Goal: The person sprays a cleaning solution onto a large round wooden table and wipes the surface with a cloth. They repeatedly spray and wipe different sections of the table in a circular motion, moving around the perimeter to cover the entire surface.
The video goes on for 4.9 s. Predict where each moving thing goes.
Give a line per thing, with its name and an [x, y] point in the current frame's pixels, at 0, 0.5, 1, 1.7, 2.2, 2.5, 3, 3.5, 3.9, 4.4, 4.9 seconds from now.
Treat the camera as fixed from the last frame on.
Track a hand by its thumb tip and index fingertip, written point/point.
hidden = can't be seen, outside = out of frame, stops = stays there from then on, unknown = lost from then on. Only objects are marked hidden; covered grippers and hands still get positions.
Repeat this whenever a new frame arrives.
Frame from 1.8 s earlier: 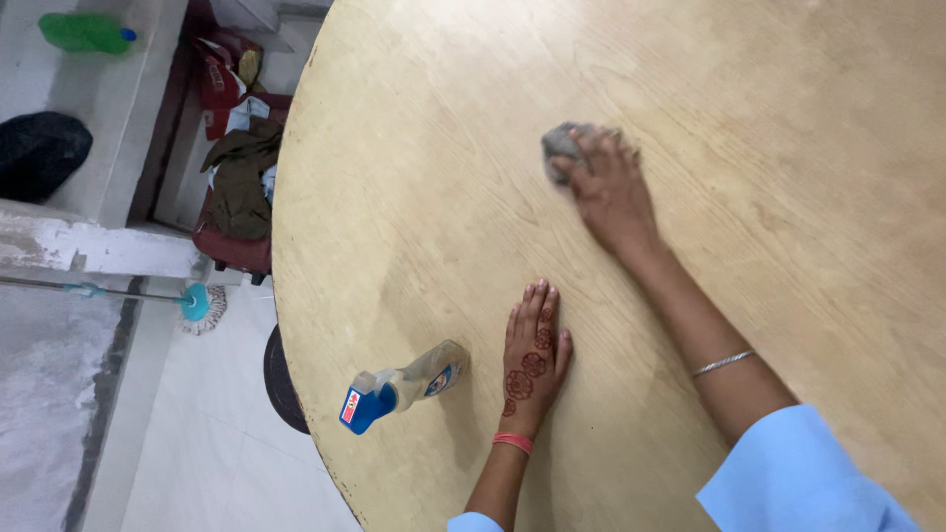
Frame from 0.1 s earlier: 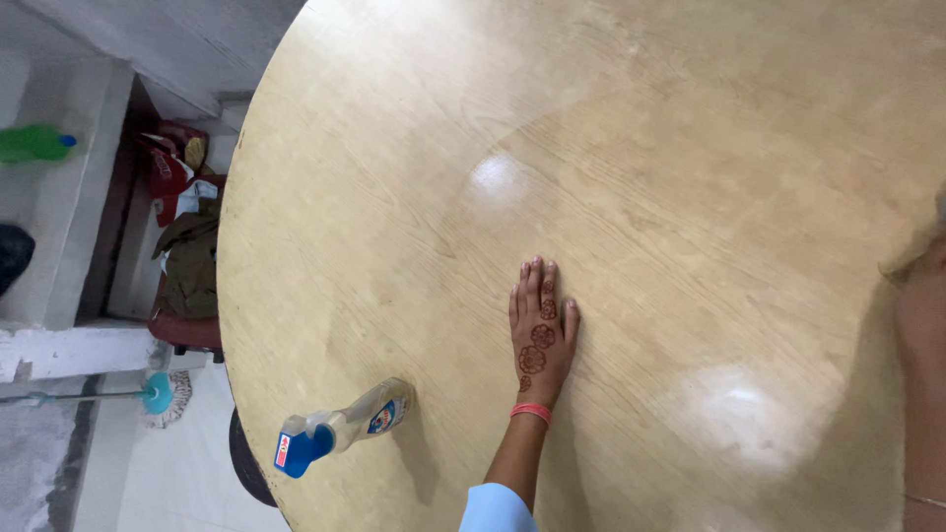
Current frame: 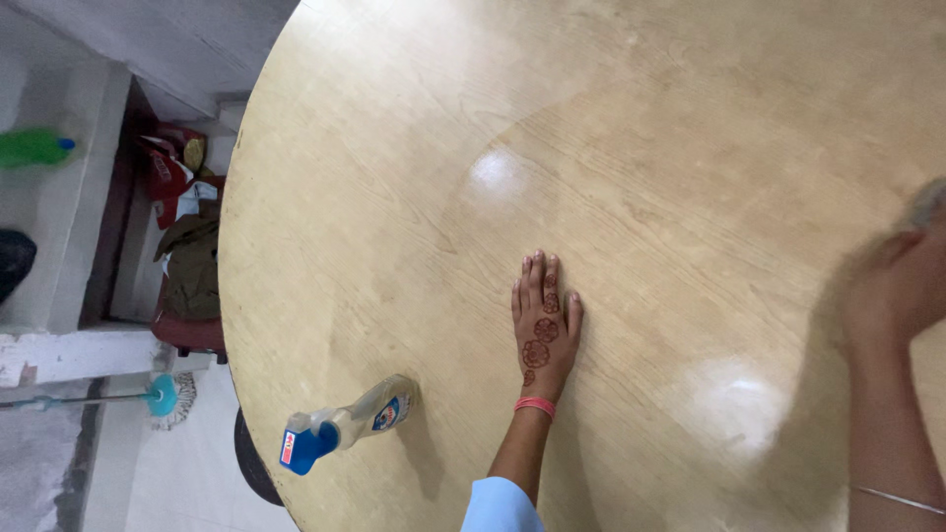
grey cleaning cloth: [931, 205] [791, 205] [799, 205] [800, 205] [798, 206] [798, 205] [804, 205] [803, 205] [807, 208] [822, 226] outside
left hand: [571, 293]/[551, 255] [641, 283]/[628, 238] [673, 270]/[659, 225] [712, 259]/[701, 203] [697, 275]/[687, 222] [709, 298]/[702, 244] [709, 277]/[692, 229] [710, 249]/[700, 234] [682, 231]/[681, 229] [754, 279]/[742, 291] outside
right hand: [905, 245]/[930, 221] [754, 245]/[765, 207] [760, 246]/[775, 208] [756, 248]/[777, 206] [758, 246]/[774, 208] [757, 247]/[774, 207] [761, 247]/[779, 206] [763, 250]/[781, 209] [766, 249]/[781, 211] [778, 270]/[797, 229] outside

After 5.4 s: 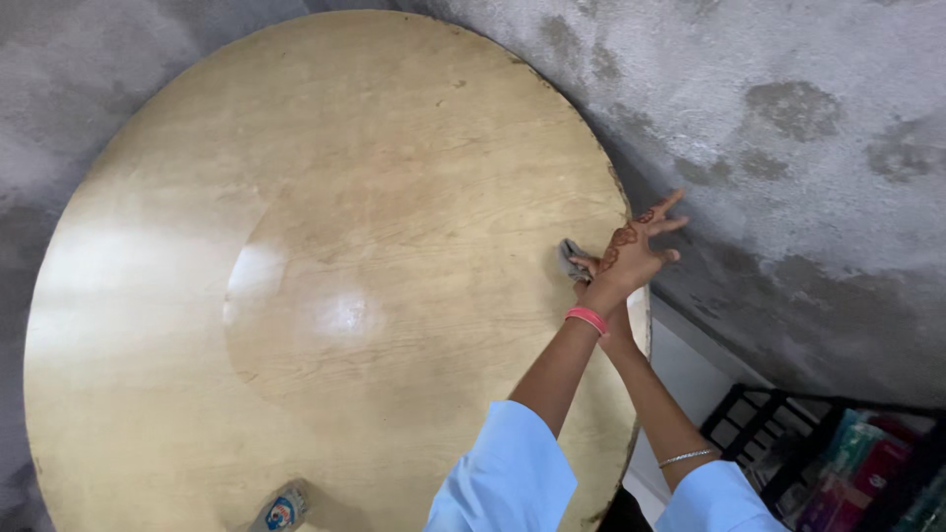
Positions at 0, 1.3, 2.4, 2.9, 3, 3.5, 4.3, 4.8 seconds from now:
grey cleaning cloth: [576, 262] [543, 207] [549, 69] [551, 116] [599, 100] [597, 78] [550, 29] [597, 50]
left hand: [677, 255]/[680, 192] [478, 207]/[507, 179] [503, 195]/[474, 180] [501, 200]/[473, 184] [497, 202]/[470, 185] [532, 165]/[512, 142] [528, 127]/[502, 108] [577, 112]/[553, 90]
right hand: [580, 287]/[578, 263] [539, 241]/[536, 226] [544, 96]/[540, 78] [552, 143]/[546, 116] [591, 128]/[595, 96] [581, 109]/[589, 77] [543, 62]/[544, 33] [587, 80]/[589, 50]

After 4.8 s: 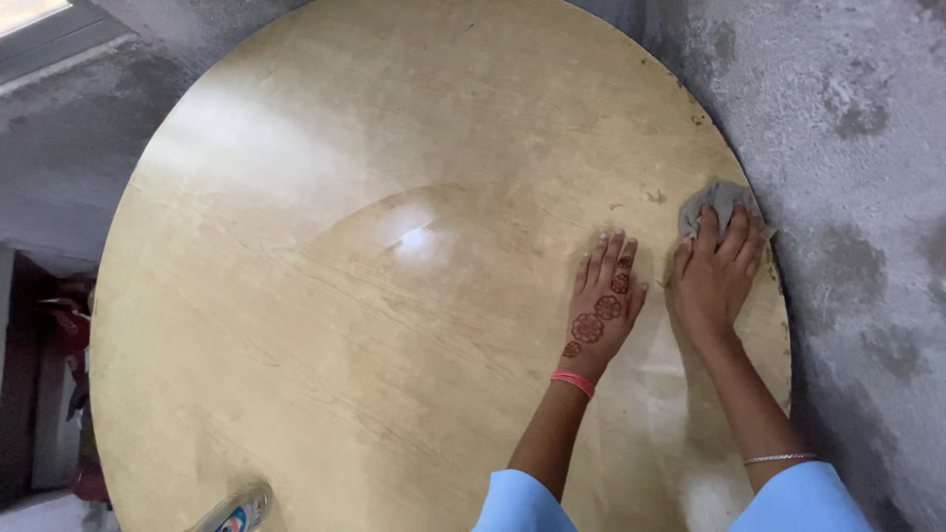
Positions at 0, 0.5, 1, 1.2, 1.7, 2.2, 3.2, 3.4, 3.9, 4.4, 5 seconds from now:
grey cleaning cloth: [720, 214] [576, 272] [495, 224] [550, 189] [580, 138] [478, 223] [447, 134] [437, 173] [529, 131] [441, 128] [340, 306]
left hand: [645, 284]/[632, 240] [552, 305]/[529, 268] [488, 293]/[460, 257] [484, 282]/[460, 245] [464, 270]/[438, 235] [450, 274]/[427, 232] [451, 264]/[429, 229] [455, 258]/[434, 226] [468, 255]/[447, 220] [470, 262]/[449, 230] [349, 353]/[349, 342]
right hand: [685, 242]/[709, 208] [551, 305]/[560, 267] [492, 255]/[484, 222] [544, 222]/[543, 187] [556, 166]/[566, 140] [474, 258]/[463, 227] [446, 167]/[437, 138] [437, 204]/[424, 178] [528, 164]/[524, 130] [437, 158]/[428, 131] [356, 342]/[323, 317]

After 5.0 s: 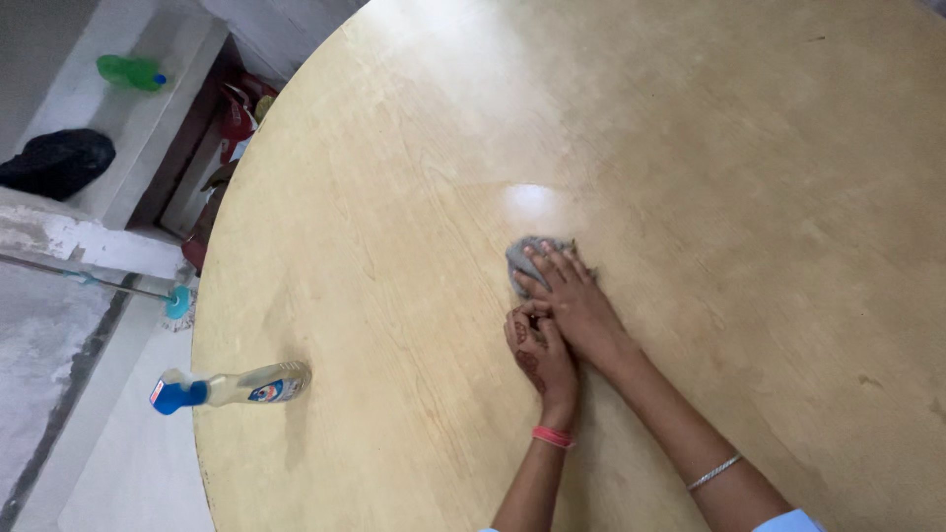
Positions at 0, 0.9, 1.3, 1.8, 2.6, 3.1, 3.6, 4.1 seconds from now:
grey cleaning cloth: [540, 265] [840, 130] [580, 207] [777, 183] [534, 240] [534, 152] [611, 133] [698, 74]
left hand: [545, 321]/[548, 310] [607, 254]/[599, 219] [564, 239]/[552, 210] [598, 255]/[591, 220] [534, 259]/[509, 227] [535, 175]/[504, 150] [578, 202]/[550, 169] [602, 207]/[586, 154]
right hand: [542, 307]/[519, 270] [796, 158]/[833, 130] [567, 247]/[566, 212] [752, 220]/[765, 183] [524, 291]/[507, 256] [541, 185]/[528, 160] [604, 169]/[594, 137] [688, 103]/[687, 73]

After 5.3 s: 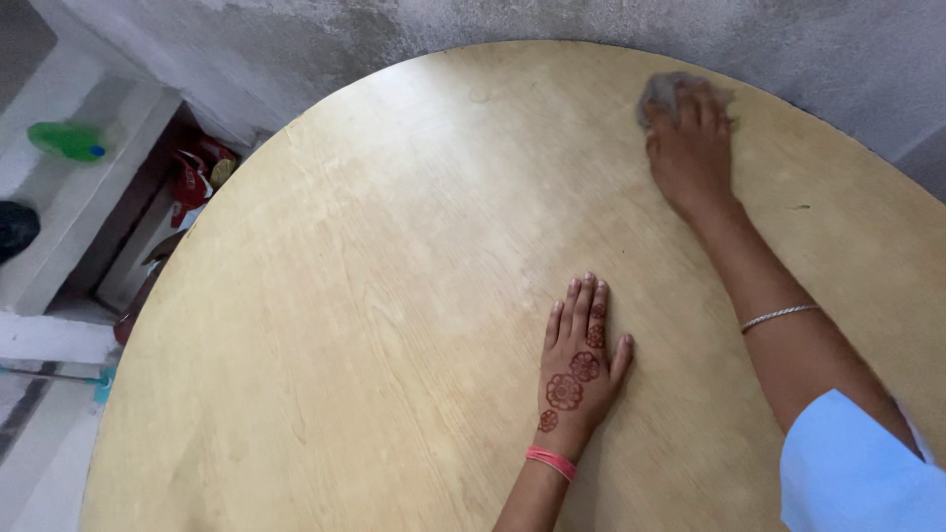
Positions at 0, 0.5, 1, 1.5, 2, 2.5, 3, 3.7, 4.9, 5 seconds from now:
grey cleaning cloth: [678, 102] [667, 234] [565, 183] [614, 263] [451, 306] [613, 259] [522, 254] [556, 189] [675, 197] [744, 223]
left hand: [627, 335]/[600, 281] [613, 320]/[576, 271] [589, 326]/[566, 270] [422, 412]/[390, 376] [444, 439]/[405, 398] [450, 445]/[416, 403] [477, 427]/[437, 388] [476, 415]/[440, 375] stops
right hand: [653, 138]/[652, 107] [667, 275]/[651, 239] [561, 212]/[547, 190] [613, 300]/[602, 259] [449, 341]/[425, 321] [608, 297]/[607, 256] [502, 285]/[499, 249] [537, 215]/[539, 183] [667, 225]/[676, 199] [706, 257]/[719, 228]

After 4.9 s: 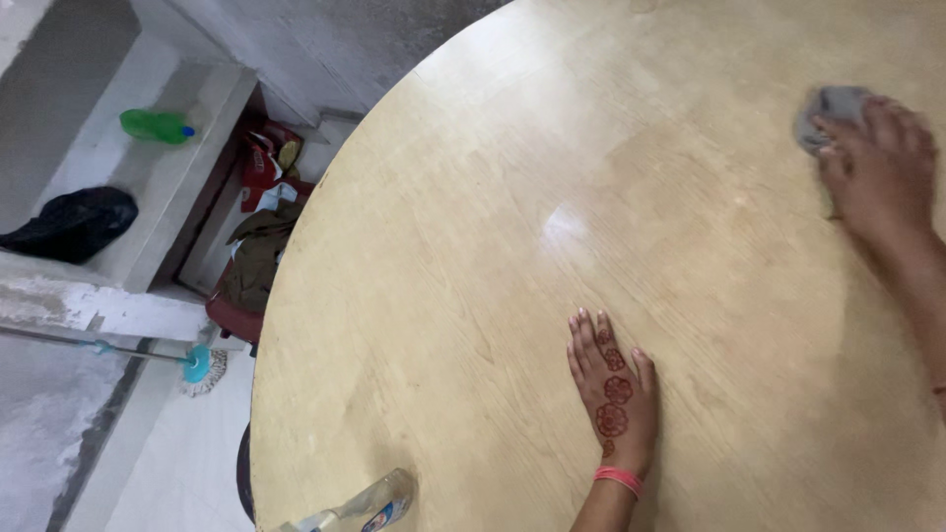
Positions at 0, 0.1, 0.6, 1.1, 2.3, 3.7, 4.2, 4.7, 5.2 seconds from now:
grey cleaning cloth: [838, 123] [926, 136] [919, 198] [653, 258] [743, 282] [882, 425] outside [844, 385] outside
left hand: [635, 349]/[598, 311] [638, 345]/[599, 308] [647, 328]/[619, 290] [644, 336]/[621, 298] [712, 344]/[702, 297] [814, 443]/[815, 393] [830, 447]/[812, 389] [791, 435]/[787, 385] [839, 477]/[859, 431]
right hand: [830, 151]/[836, 126] [880, 177]/[891, 148] [869, 227]/[896, 194] [642, 291]/[634, 256] [711, 316]/[716, 279] [863, 466]/[849, 422] outside [810, 418]/[818, 375] outside

